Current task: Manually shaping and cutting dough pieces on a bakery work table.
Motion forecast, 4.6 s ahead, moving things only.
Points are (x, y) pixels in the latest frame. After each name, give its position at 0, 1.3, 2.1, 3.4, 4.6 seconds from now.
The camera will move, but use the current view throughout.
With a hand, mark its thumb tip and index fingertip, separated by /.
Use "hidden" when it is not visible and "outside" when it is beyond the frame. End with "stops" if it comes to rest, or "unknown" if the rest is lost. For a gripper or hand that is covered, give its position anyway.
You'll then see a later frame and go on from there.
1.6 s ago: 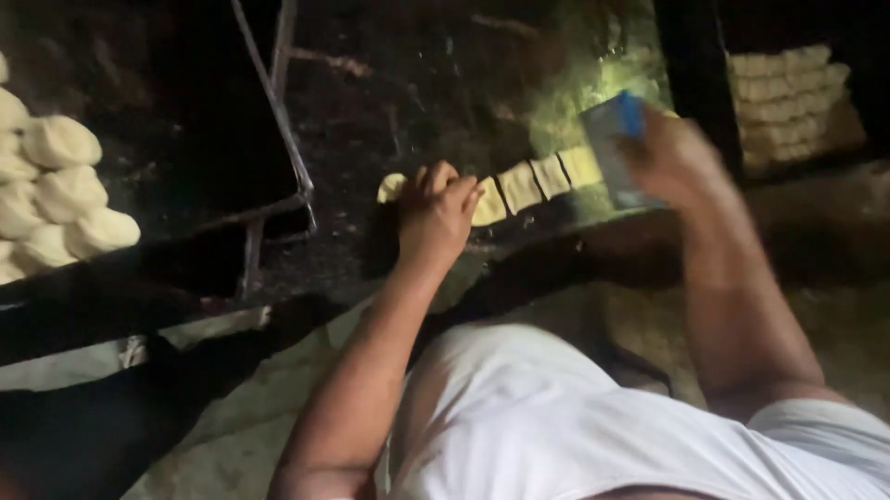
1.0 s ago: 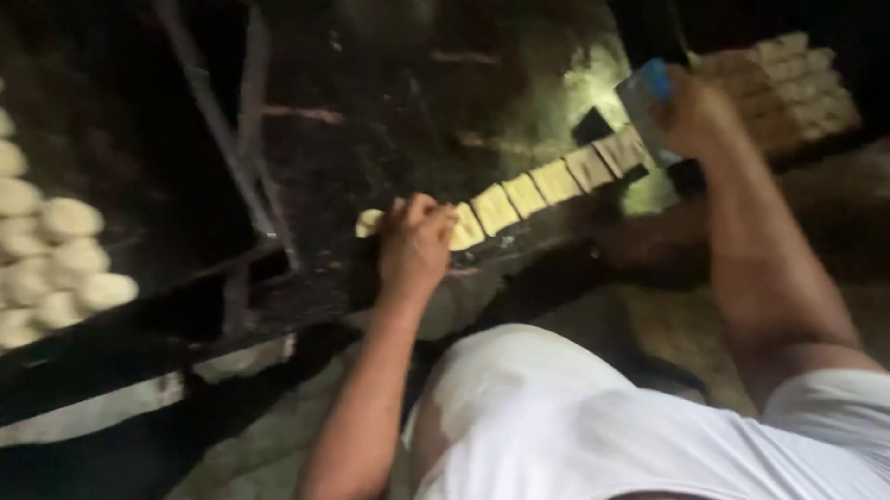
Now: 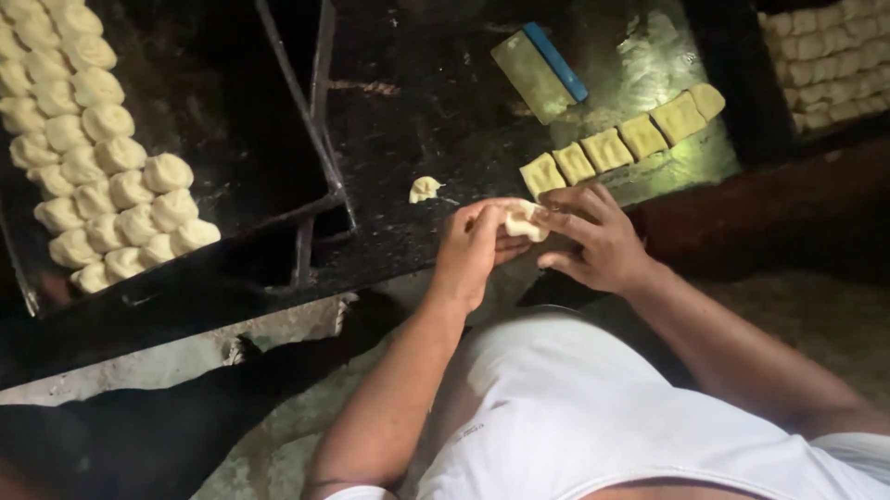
cut dough piece: (523, 221) (637, 170) hidden hidden hidden
cut dough piece: (542, 175) (542, 175) (542, 175) (518, 182) (504, 214)
left hand: (510, 211)/(529, 207) (627, 189)/(614, 163) (520, 197)/(520, 182) (494, 200)/(482, 177) (523, 225)/(465, 169)
right hand: (541, 247)/(536, 213) (664, 168)/(669, 124) outside unknown

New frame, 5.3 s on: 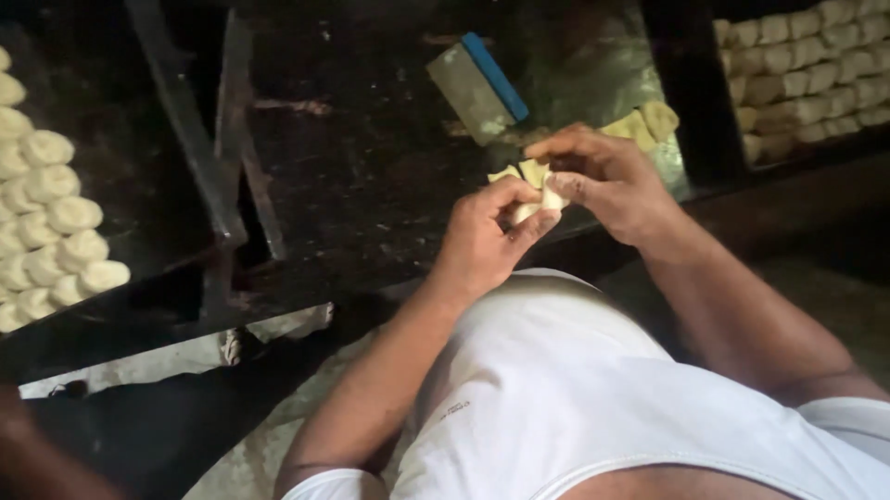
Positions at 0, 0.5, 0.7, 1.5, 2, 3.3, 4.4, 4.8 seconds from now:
cut dough piece: (540, 200) (557, 187) (563, 181) (643, 59) (678, 6) hidden hidden hidden
cut dough piece: (503, 176) (503, 176) (503, 176) (503, 176) (503, 176) (516, 207) (450, 201) (472, 185)
left hand: (546, 210)/(539, 203) (553, 195)/(567, 188) (562, 179)/(574, 176) (538, 187)/(531, 152) (456, 208)/(447, 188) (528, 200)/(541, 196) (481, 203)/(478, 184) (495, 187)/(479, 169)
right hand: (551, 189)/(542, 167) (576, 199)/(581, 188) (564, 215)/(579, 182) (703, 29)/(702, 16) outside (553, 193)/(542, 174) (529, 203)/(523, 192) (516, 214)/(510, 199)

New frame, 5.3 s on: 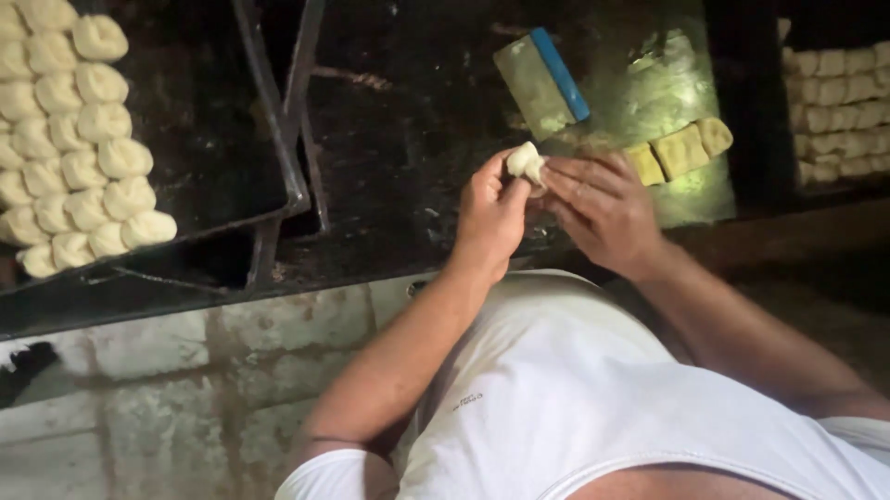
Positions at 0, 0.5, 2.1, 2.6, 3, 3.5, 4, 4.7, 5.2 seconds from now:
cut dough piece: (526, 162) (620, 152) hidden hidden hidden hidden hidden hidden hidden
cut dough piece: (430, 189) (430, 189) (430, 189) (430, 189) (508, 195) (553, 176) (553, 135) stops
cut dough piece: (644, 164) (644, 164) (644, 164) (644, 164) (692, 122) (506, 136) (554, 123) (703, 99) (802, 96)
left hand: (532, 177)/(535, 157) (587, 189)/(591, 184) (534, 187)/(535, 177) (504, 178)/(502, 169) (525, 194)/(523, 182) (512, 173)/(510, 171) (543, 160)/(542, 147) (609, 148)/(612, 135) (658, 179)/(662, 134)
right hand: (551, 207)/(545, 172) (602, 161)/(601, 141) (743, 10)/(755, 5) (777, 19)/(804, 4) (655, 170)/(654, 145) (562, 214)/(565, 183) (609, 235)/(595, 225) (624, 187)/(630, 163) (659, 159)/(670, 136)

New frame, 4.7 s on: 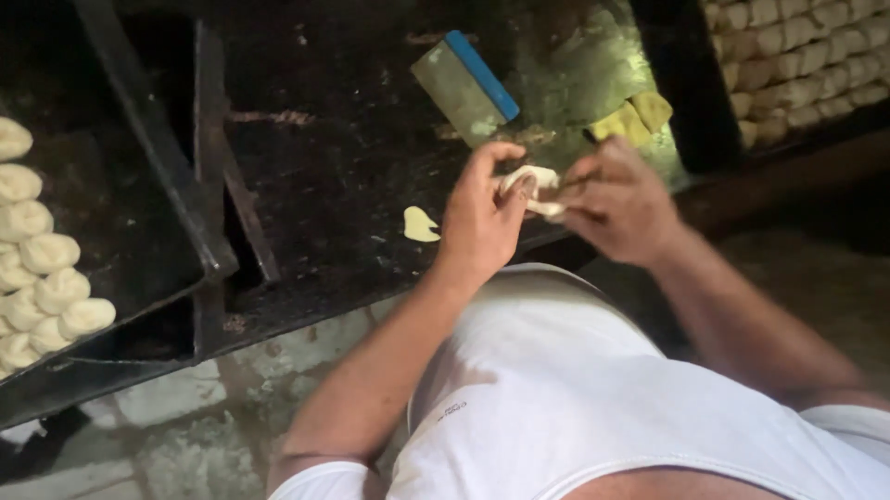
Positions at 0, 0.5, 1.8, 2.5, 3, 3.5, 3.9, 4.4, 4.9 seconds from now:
cut dough piece: (534, 189) (602, 181) hidden hidden hidden hidden hidden hidden hidden
cut dough piece: (619, 126) (619, 126) (619, 126) (619, 126) (619, 126) (542, 224) (506, 242) (510, 231) (492, 211)
left hand: (533, 179)/(536, 164) (588, 202)/(586, 155) (482, 217)/(479, 198) (466, 216)/(464, 202) (447, 217)/(445, 200) (558, 230)/(540, 190) (515, 203)/(528, 197) (535, 240)/(518, 200) (506, 195)/(511, 176)
right hand: (559, 213)/(557, 191) (590, 178)/(596, 154) outside outside (699, 41)/(689, 12) (578, 213)/(559, 171) (531, 243)/(528, 214) (546, 203)/(552, 179) (535, 252)/(528, 244)

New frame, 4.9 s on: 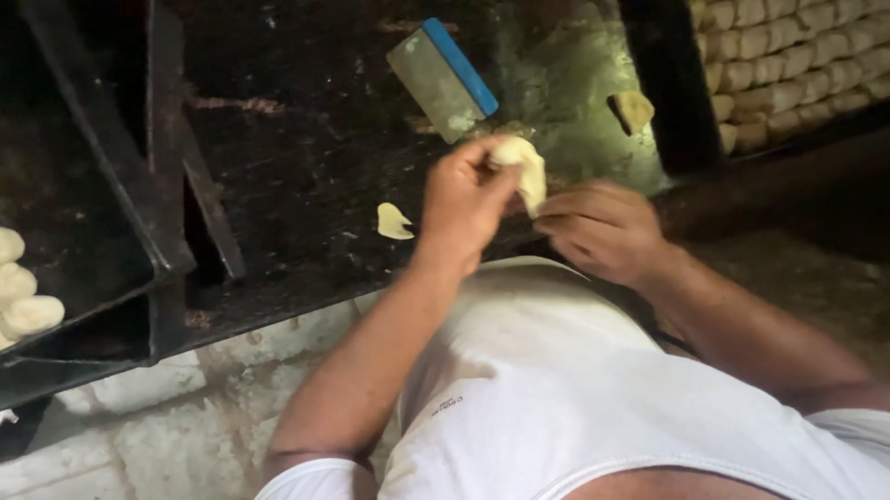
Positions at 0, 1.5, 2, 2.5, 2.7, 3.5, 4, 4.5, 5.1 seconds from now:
cut dough piece: (394, 221) (394, 221) (394, 221) (394, 221) (394, 221) (394, 221) (448, 259) hidden hidden
rounded dough end piece: (633, 111) (633, 111) (633, 111) (633, 111) (633, 111) (443, 183) (403, 194) (453, 177) (512, 173)
tiny dough scrap: hidden (624, 134) (624, 134) (624, 134) (624, 134) (610, 145) hidden hidden hidden
left hand: (522, 167)/(527, 148) (518, 182)/(514, 156) (502, 204)/(501, 180) (506, 198)/(497, 179) (497, 194)/(491, 177) (459, 192)/(455, 170) (434, 201)/(423, 170) (491, 185)/(498, 171) (521, 192)/(502, 189)

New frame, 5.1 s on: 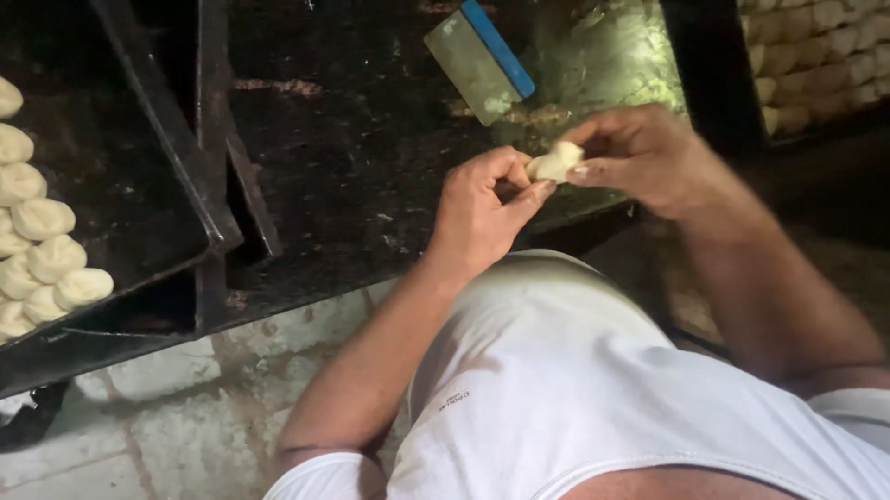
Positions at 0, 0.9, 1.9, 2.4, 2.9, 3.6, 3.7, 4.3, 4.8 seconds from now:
blue-handled dough scraper: (478, 61) (478, 61) (478, 61) (478, 61) (478, 61) (529, 71) (501, 70) (407, 121) (476, 49)
rounded dough end piece: (555, 162) (602, 162) hidden hidden hidden hidden hidden hidden hidden
left hand: (551, 186)/(532, 182) (554, 184)/(510, 105) (476, 190)/(460, 152) (477, 189)/(473, 168) (467, 203)/(464, 184) (469, 213)/(457, 195) (458, 219)/(445, 199) (440, 231)/(427, 212) (449, 234)/(440, 216)
right hand: (576, 166)/(565, 138) (580, 174)/(576, 146) (836, 8)/(851, 13) unknown

